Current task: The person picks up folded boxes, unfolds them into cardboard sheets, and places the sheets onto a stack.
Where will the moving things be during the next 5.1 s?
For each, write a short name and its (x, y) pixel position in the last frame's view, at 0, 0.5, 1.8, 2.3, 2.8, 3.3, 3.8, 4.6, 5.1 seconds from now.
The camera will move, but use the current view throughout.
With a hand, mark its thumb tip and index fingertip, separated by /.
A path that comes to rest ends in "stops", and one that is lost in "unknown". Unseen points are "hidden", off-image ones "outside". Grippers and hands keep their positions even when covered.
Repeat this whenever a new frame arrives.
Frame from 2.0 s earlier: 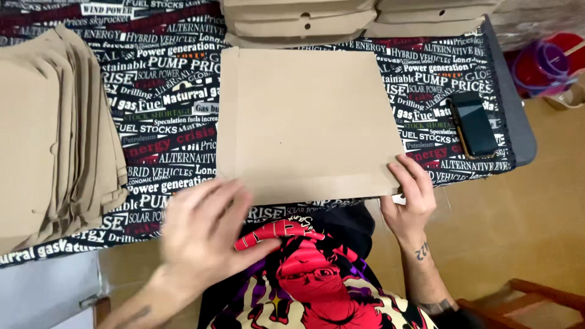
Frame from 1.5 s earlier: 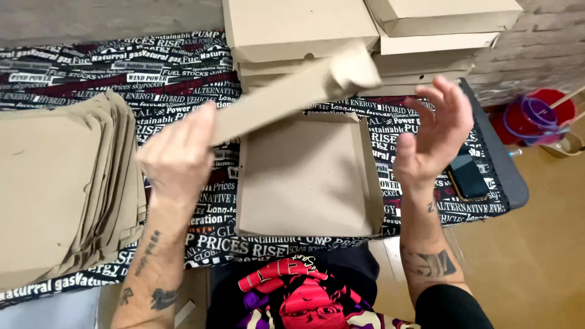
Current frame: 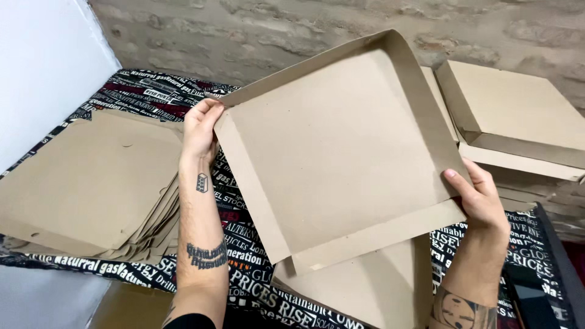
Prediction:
brown cardboard box lid: (334, 155) (320, 219) (124, 152) (195, 170) stops
brown cardboard box base: (370, 285) (370, 285) (370, 285) (370, 285) (370, 285) (375, 216) (363, 230) (344, 250) (346, 249)
left hand: (223, 104)/(221, 105) (278, 110)/(289, 100) (67, 160)/(21, 149) (17, 234)/(15, 217) unknown
right hand: (449, 171)/(443, 153) (421, 183)/(409, 171) (446, 176)/(429, 153) (477, 171)/(464, 154) (511, 183)/(495, 169) (474, 194)/(469, 188) (431, 323)/(430, 314) outside/(425, 308) (431, 328)/(431, 308)

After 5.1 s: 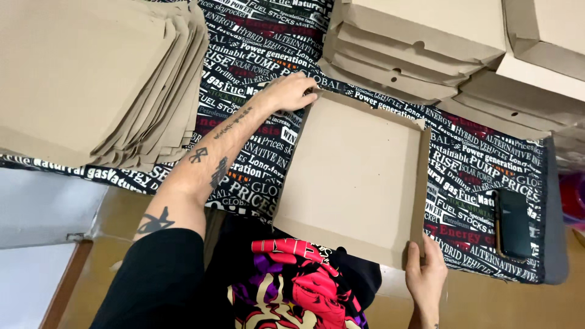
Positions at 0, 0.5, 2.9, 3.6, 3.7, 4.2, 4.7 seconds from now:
brown cardboard box base: (352, 175) (349, 178) (136, 86) hidden hidden hidden hidden
brown cardboard box lid: (551, 35) (551, 35) (551, 35) outside (583, 10) outside outside
left hand: (316, 96)/(314, 91) (278, 100)/(282, 92) (141, 85)/(124, 70) (524, 64)/(559, 27) (533, 62)/(562, 30) (541, 54)/(565, 27) (520, 79)/(568, 72)
right hand: (416, 247)/(419, 231) (439, 245)/(444, 232) (447, 194)/(445, 182) outside outside outside outside

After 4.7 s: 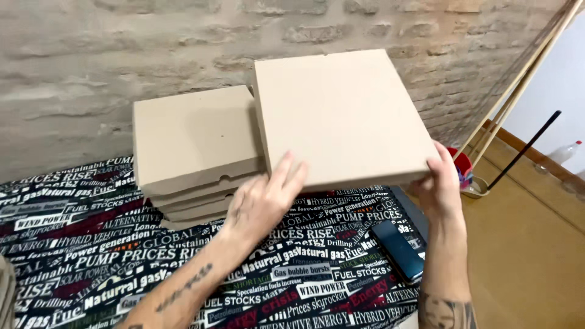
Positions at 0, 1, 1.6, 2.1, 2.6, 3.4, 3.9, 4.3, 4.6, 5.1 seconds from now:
brown cardboard box lid: (340, 119) (217, 302) (180, 325) (90, 183) (199, 194) (205, 185) (191, 242) (200, 224) (77, 259) outside
left hand: (285, 181)/(304, 165) outside outside (30, 289)/(22, 258) (130, 266)/(129, 241) (121, 292)/(129, 256) (33, 268)/(62, 243) (107, 284)/(109, 270) outside outside
right hand: (427, 153)/(425, 139) (322, 302)/(309, 289) (309, 321)/(305, 298) (299, 245)/(284, 202) (280, 227)/(277, 199) (287, 217)/(285, 197) (284, 220)/(278, 201) (289, 221)/(285, 198) (300, 225)/(265, 217) (278, 225)/(266, 217)

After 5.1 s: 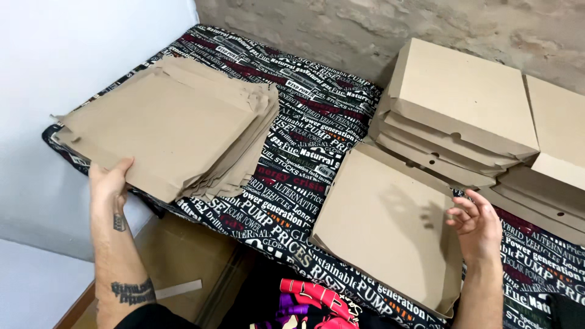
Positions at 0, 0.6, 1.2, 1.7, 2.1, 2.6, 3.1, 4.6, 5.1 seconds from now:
brown cardboard box lid: (160, 126) (192, 123) (192, 123) (192, 123) (192, 123) (192, 123) (192, 123) hidden hidden
brown cardboard box base: (388, 227) (388, 227) (406, 218) (414, 213) (418, 212) (407, 223) (397, 229) (169, 98) (182, 116)
left hand: (130, 155)/(115, 148) (139, 152)/(111, 152) (261, 170)/(251, 150) (318, 248)/(322, 243) (321, 249)/(303, 245) (306, 236)/(308, 231) (347, 158)/(338, 157) (68, 100)/(63, 95) (106, 122)/(97, 133)
right hand: (483, 204)/(469, 192) (472, 201)/(463, 192) (476, 208)/(483, 207) (459, 217)/(463, 216) (468, 258)/(463, 254) (457, 320)/(460, 295) outside/(455, 283) (448, 289)/(458, 268) (442, 286)/(446, 268)

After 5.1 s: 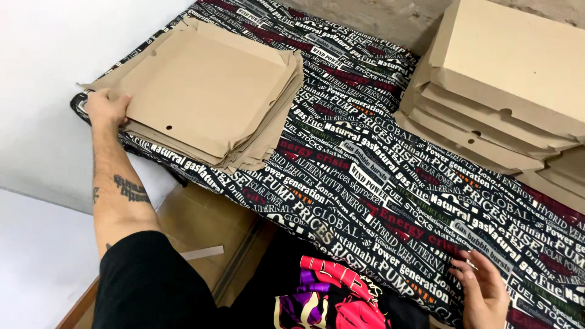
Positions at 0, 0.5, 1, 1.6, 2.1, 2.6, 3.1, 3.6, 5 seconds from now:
brown cardboard box base: (203, 87) (208, 86) (238, 88) stops
brown cardboard box base with grease spots: (516, 53) (516, 53) (516, 53) (516, 53) (516, 53) (537, 63) (546, 52) (430, 186) (427, 150)
left hand: (129, 93)/(122, 103) (137, 90)/(126, 103) (204, 98)/(187, 82) (257, 122)/(242, 92) (330, 89)/(320, 56) (454, 90)/(439, 61) (442, 69)/(477, 36) (322, 179)/(352, 181) (298, 172)/(319, 173)
right hand: (469, 272)/(475, 254) (468, 270)/(472, 253) (465, 271)/(470, 253) (460, 271)/(465, 252) (452, 269)/(458, 250) (455, 270)/(457, 250) (457, 270)/(461, 251) (488, 284)/(476, 268) (482, 279)/(461, 260)

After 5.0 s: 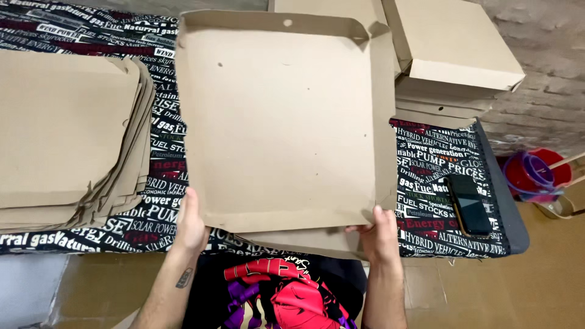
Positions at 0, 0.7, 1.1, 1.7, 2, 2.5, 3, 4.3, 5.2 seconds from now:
brown cardboard box base with grease spots: (288, 121) (308, 124) (325, 129) (296, 161) (279, 161) (233, 142) outside (89, 132) (89, 132)
brown cardboard box lid: (302, 240) (302, 240) (302, 240) (302, 240) (302, 240) (302, 240) (302, 240) (308, 163) (314, 166)
left hand: (182, 189)/(207, 180) (224, 227)/(223, 187) (189, 198)/(217, 184) (139, 126)/(139, 98) (96, 102)/(121, 132) (127, 158)/(134, 145) outside (249, 235)/(246, 234) (248, 232)/(249, 234)
right hand: (377, 208)/(360, 200) (379, 210)/(379, 195) (389, 210)/(392, 196) (381, 218)/(385, 201) (380, 217)/(384, 201) (383, 228)/(380, 199) (400, 209)/(401, 198) (377, 234)/(385, 216) (367, 136)/(364, 129)

